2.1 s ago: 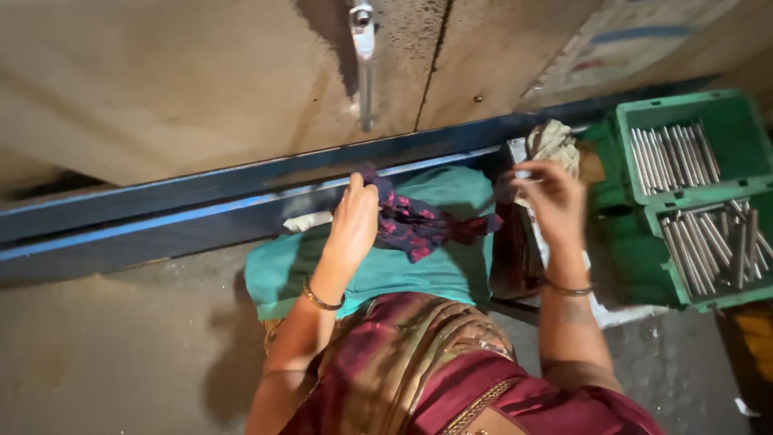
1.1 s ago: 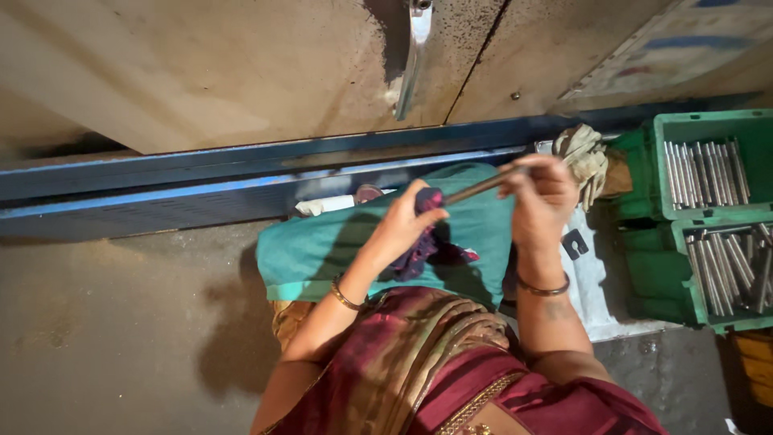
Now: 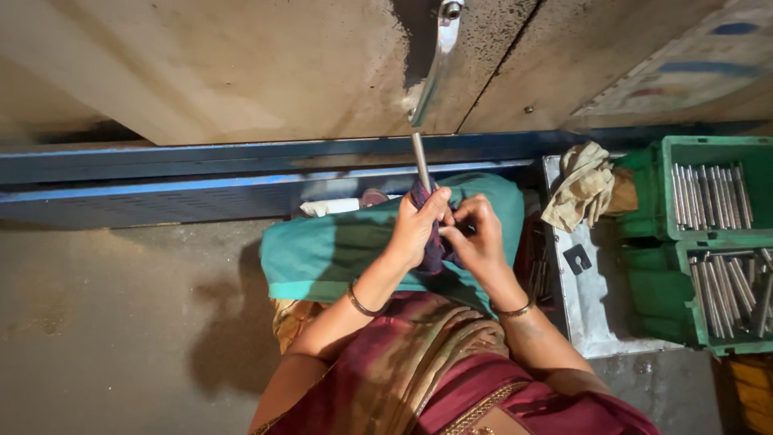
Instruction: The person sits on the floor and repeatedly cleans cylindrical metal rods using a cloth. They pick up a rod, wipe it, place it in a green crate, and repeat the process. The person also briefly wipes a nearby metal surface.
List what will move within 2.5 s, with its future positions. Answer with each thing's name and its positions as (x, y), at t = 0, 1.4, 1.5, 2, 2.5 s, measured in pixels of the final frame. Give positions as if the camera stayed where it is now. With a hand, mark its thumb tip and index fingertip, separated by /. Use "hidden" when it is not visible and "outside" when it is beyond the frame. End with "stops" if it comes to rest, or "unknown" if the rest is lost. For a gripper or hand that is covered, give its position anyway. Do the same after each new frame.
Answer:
steel rod: (424, 176) hidden hidden hidden (608, 203)
dark purple floral cloth: (432, 234) (517, 245) (529, 239) outside (737, 295)
left hand: (446, 193)/(441, 205) (512, 271)/(520, 198) (517, 278)/(516, 192) (503, 263)/(518, 243) (510, 257)/(528, 225)
right hand: (439, 228)/(459, 218) (518, 205)/(498, 188) (548, 205)/(541, 184) outside (624, 194)/(648, 167)

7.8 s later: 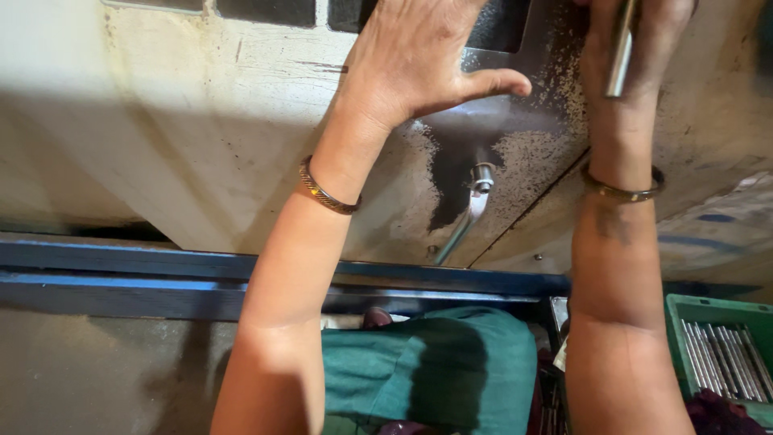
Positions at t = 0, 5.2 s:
steel rod: (623, 43) (634, 12)

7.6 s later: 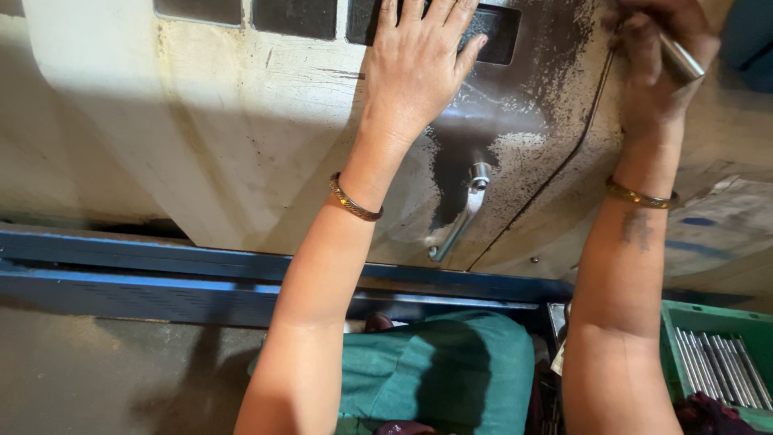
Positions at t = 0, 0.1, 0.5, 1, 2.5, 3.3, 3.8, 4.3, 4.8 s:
steel rod: (670, 46) (679, 44) (715, 39) (712, 41) (708, 46) (712, 43) (700, 47) (703, 48) (714, 46)
right hand: (652, 28)/(631, 12) (652, 23)/(631, 10) (699, 4)/(675, 1) outside (691, 6)/(662, 6) (696, 1)/(661, 7) (680, 3)/(653, 16) (685, 2)/(653, 12) (700, 2)/(669, 5)

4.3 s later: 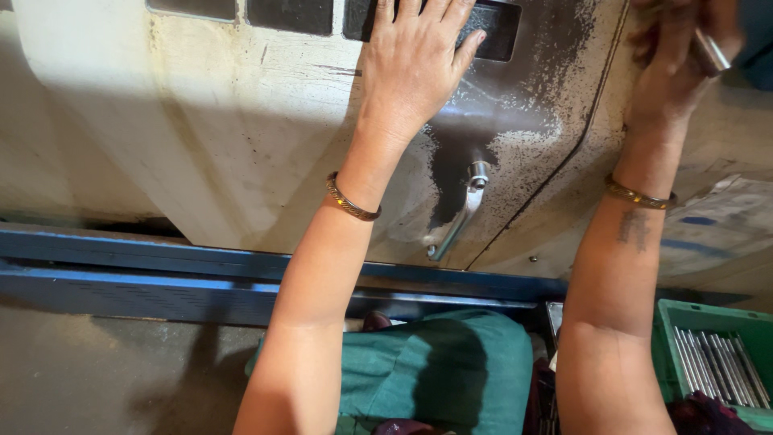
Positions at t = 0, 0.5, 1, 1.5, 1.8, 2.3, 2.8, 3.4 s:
steel rod: (705, 43) (716, 42) (718, 41) (709, 47) (715, 45) (728, 43) (708, 32) (722, 44)
right hand: outside/(655, 7) outside outside/(672, 1) (691, 1)/(651, 15) outside/(653, 9) outside/(678, 2) (712, 16)/(669, 6) outside/(689, 7)

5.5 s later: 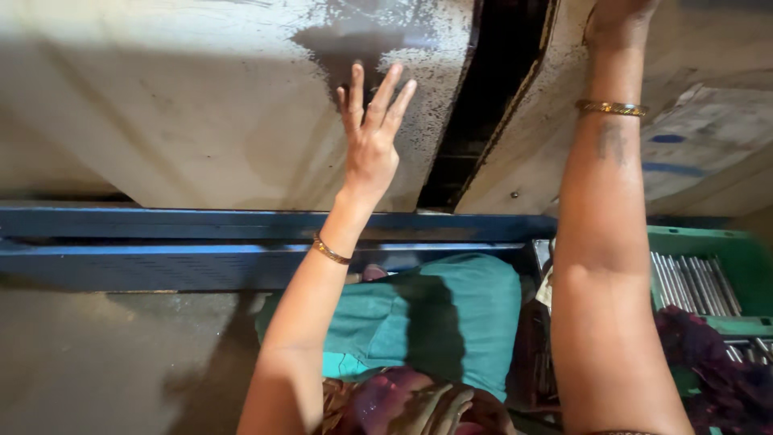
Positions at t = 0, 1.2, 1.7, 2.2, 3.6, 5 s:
steel rod: hidden hidden (387, 30) (311, 27) (311, 1) outside
sliding machine door with handle: (248, 73) (91, 88) (69, 105) stops
machined steel rod: hidden hidden outside outside (336, 11) (300, 20)
left hand: (378, 122)/(414, 84) (187, 112)/(195, 73) (155, 120)/(158, 80) (161, 122)/(165, 86) stops

